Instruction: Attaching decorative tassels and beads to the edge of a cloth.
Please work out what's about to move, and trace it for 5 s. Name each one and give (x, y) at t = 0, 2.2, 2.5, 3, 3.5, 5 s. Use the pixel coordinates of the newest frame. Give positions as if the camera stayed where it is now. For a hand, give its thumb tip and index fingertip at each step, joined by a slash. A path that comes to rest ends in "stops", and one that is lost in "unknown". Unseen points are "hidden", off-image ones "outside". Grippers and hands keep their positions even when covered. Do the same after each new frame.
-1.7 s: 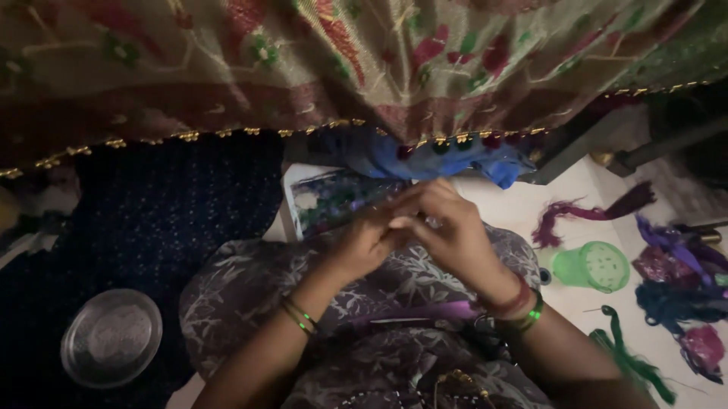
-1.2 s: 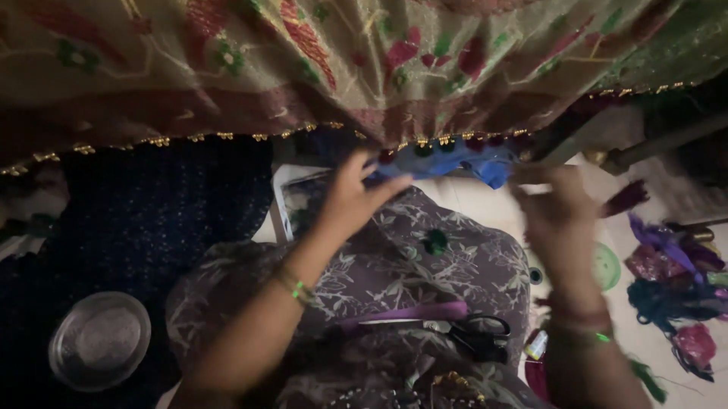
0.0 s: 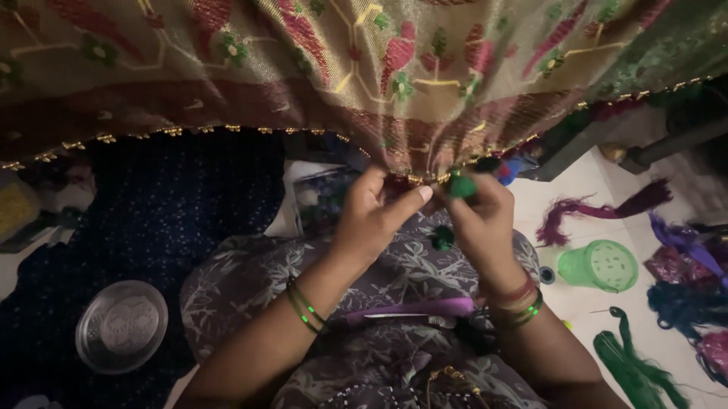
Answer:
gold and maroon sari with beaded edge: (392, 80) (381, 77) (385, 67) (403, 52) (385, 56) (410, 49)
short dark green thread bundle: hidden hidden (416, 185) (405, 192) (410, 201) (410, 182)
left hand: (423, 188)/(425, 179) (420, 191)/(417, 181) (415, 183)/(426, 182) (402, 190)/(398, 183) (414, 169)/(420, 174) (410, 168)/(406, 167)

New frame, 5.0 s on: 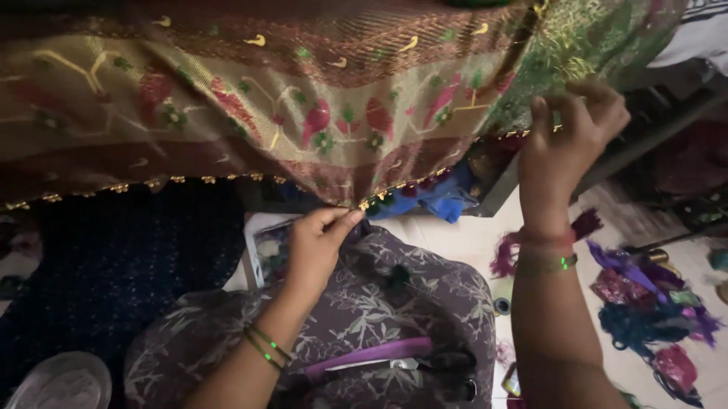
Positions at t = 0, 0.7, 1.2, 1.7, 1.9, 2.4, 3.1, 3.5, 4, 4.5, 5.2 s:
gold and maroon sari with beaded edge: (336, 114) (344, 116) (326, 118) (316, 130) (313, 131) (313, 134) (315, 137) (318, 136) (312, 125) (293, 99) (318, 115)
short dark green thread bundle: (359, 227) (358, 246) (354, 245) (348, 232) (347, 228) (345, 235) (345, 231) (345, 237) (343, 261) (314, 234) (336, 260)
thin gold thread: hidden hidden hidden (352, 264) (353, 264) (379, 269) hidden hidden hidden hidden hidden
left hand: (357, 214)/(355, 212) (353, 211)/(363, 212) (356, 216)/(366, 216) (344, 216)/(355, 217) (341, 214)/(352, 216) (339, 214)/(351, 218) (338, 213)/(351, 215) (349, 222)/(354, 222) (358, 229)/(358, 224) (332, 219)/(335, 211) (337, 225)/(341, 222)
right hand: (534, 103)/(541, 112) (410, 266)/(406, 265) (399, 253)/(391, 234) (375, 292)/(360, 243) (390, 294)/(373, 249) (397, 260)/(394, 256) (434, 289)/(431, 280) (478, 232)/(468, 190) (355, 181)/(336, 129) (303, 219)/(219, 198) (350, 234)/(348, 212)

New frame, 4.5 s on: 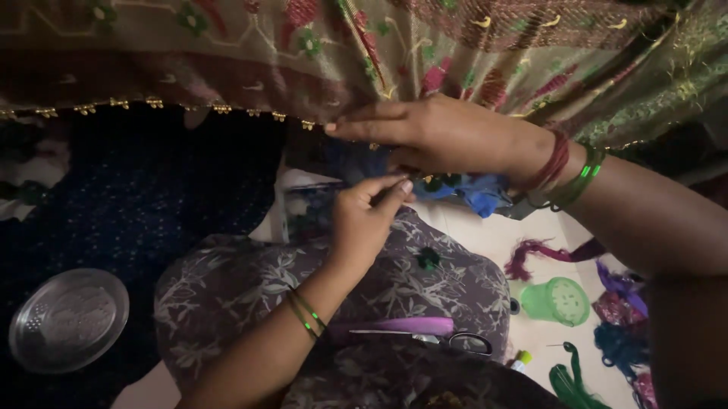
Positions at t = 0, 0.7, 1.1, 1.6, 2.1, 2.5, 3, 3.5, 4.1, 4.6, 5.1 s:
gold and maroon sari with beaded edge: (398, 57) (413, 80) (416, 81) (407, 77) (410, 77) (419, 80) (410, 86) (411, 77) (412, 90) (430, 78) (423, 88)
short dark green thread bundle: (383, 197) (396, 228) (385, 200) (394, 226) (392, 223) (416, 194) (385, 196) (393, 212) (402, 230) (415, 195) (399, 222)
thin gold thread: hidden hidden hidden (432, 177) (423, 198) (444, 189) (427, 182) (428, 187) (430, 191) (433, 187) (437, 183)
left hand: (407, 186)/(407, 179) (405, 194)/(408, 192) (410, 193)/(408, 188) (408, 190)/(413, 194) (409, 190)/(414, 189) (416, 187)/(416, 185) (412, 189)/(411, 187) (412, 198)/(411, 194) (408, 204)/(409, 193) (409, 197)/(404, 193) (412, 201)/(413, 191)
right hand: (392, 176)/(331, 134) (425, 202)/(429, 180) (430, 194)/(422, 179) (461, 177)/(449, 189) (431, 177)/(423, 165) (456, 200)/(458, 192) (465, 193)/(446, 183) (417, 173)/(412, 161) (449, 204)/(445, 190) (423, 170)/(416, 166) (458, 198)/(451, 184)

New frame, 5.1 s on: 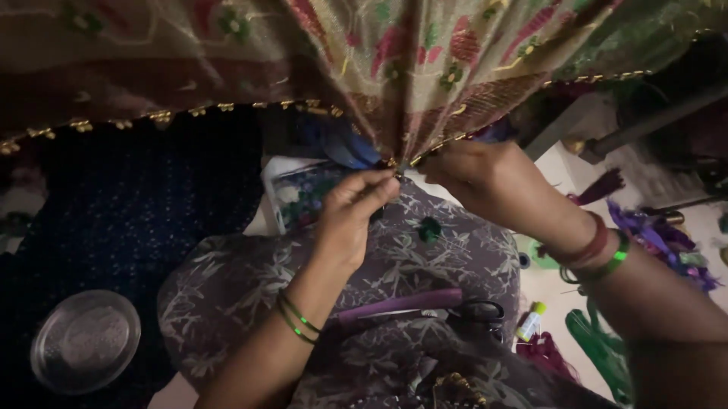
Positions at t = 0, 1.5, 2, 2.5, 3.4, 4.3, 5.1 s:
short dark green thread bundle: (380, 211) (402, 198) (406, 173) (407, 177) (408, 185) (417, 200) (402, 197)
thin gold thread: (411, 168) (415, 169) hidden hidden hidden (426, 168) (420, 170)
left hand: (391, 188)/(391, 177) (409, 177)/(396, 177) (412, 185)/(405, 178) (411, 187)/(408, 179) (405, 189)/(404, 185) (404, 170)/(418, 151) (390, 161)/(389, 164)
right hand: (436, 182)/(426, 168) (419, 171)/(415, 173) (419, 170)/(421, 169) (433, 179)/(427, 170) (428, 172)/(427, 163) (433, 181)/(440, 172) (441, 178)/(429, 164)

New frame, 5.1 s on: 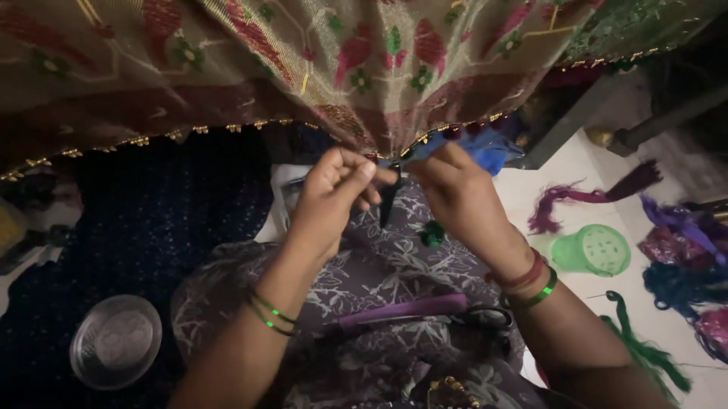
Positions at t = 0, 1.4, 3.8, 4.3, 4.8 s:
gold and maroon sari with beaded edge: (364, 68) (379, 73) (355, 10) (423, 47) (412, 52)
short dark green thread bundle: (388, 201) (422, 156) stops
left hand: (372, 167)/(372, 170) (399, 189)/(393, 184) outside outside unknown
right hand: (424, 181)/(410, 168) (415, 197)/(412, 181) unknown

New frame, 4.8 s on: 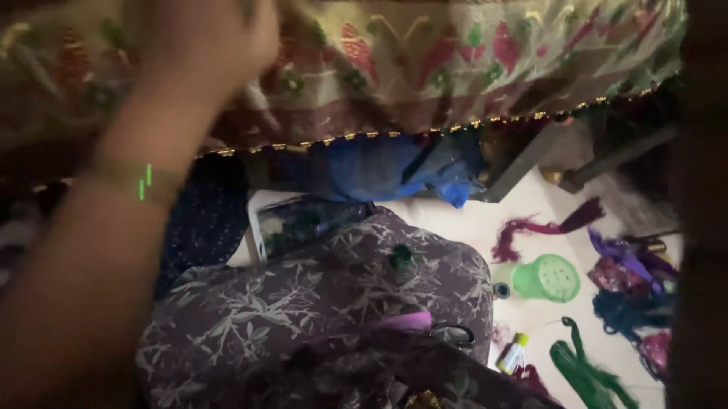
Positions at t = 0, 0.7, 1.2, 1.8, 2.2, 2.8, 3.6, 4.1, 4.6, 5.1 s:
gold and maroon sari with beaded edge: (417, 72) (403, 75) (402, 82) stops
short dark green thread bundle: (419, 159) (423, 157) (414, 161) (420, 152) (419, 160) (416, 156) (412, 152) (394, 206) (406, 280) (343, 256)
black-handled scissors: (432, 335) (432, 335) (430, 359) (502, 332) (504, 244) (560, 224) (532, 175) (510, 254) (434, 344) (434, 344)

